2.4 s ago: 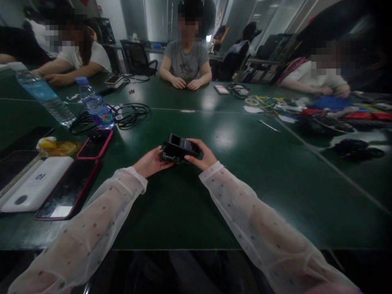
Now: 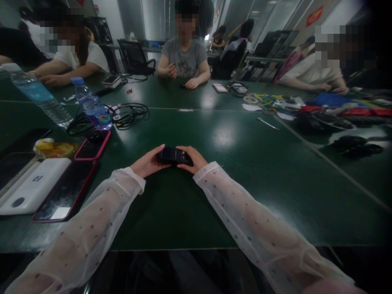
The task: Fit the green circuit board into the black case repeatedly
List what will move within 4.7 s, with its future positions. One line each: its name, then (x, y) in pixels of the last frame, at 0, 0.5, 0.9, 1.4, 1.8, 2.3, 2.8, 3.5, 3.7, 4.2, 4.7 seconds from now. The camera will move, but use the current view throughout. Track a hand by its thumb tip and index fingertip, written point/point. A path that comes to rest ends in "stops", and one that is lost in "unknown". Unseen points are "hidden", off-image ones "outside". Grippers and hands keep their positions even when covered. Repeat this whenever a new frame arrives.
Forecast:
black plastic case: (175, 156) (175, 156) (175, 156) (175, 156) (175, 156) (177, 154) (189, 139) (191, 144) stops
right hand: (179, 166)/(177, 148) (179, 166)/(176, 148) (179, 166)/(177, 148) (178, 166)/(177, 149) (179, 166)/(177, 148) (179, 164)/(179, 148) (190, 150)/(193, 135) (192, 151)/(196, 138) stops

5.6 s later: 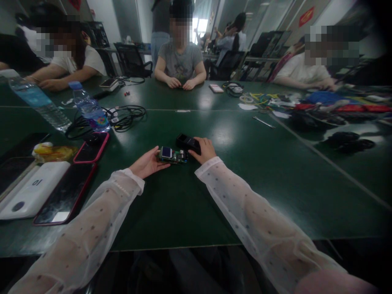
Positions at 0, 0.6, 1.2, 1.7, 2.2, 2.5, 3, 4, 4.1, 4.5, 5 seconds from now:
black plastic case: (189, 145) (185, 141) (178, 153) (174, 156) (174, 156) (173, 156) (174, 156) (174, 156) (173, 156) (175, 156) (188, 139)
right hand: (190, 150)/(194, 138) (186, 150)/(189, 137) (180, 162)/(179, 146) (177, 166)/(175, 150) (177, 166)/(175, 149) (178, 166)/(175, 149) (177, 167)/(174, 149) (176, 167)/(175, 148) (176, 166)/(175, 148) (177, 165)/(175, 149) (189, 148)/(192, 134)

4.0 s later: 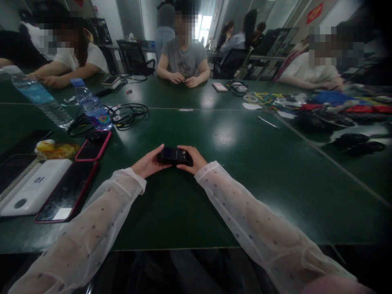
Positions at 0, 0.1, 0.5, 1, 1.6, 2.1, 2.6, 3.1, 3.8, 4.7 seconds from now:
black plastic case: (176, 155) (176, 155) (177, 155) (191, 138) (195, 143) (194, 143) (194, 143) (195, 142) (184, 142) (180, 148)
right hand: (178, 167)/(177, 148) (178, 166)/(177, 147) (179, 164)/(178, 149) (192, 148)/(195, 134) (195, 148)/(198, 136) (196, 151)/(198, 136) (194, 150)/(198, 135) (194, 147)/(199, 135) (188, 151)/(190, 134) (186, 156)/(185, 139)

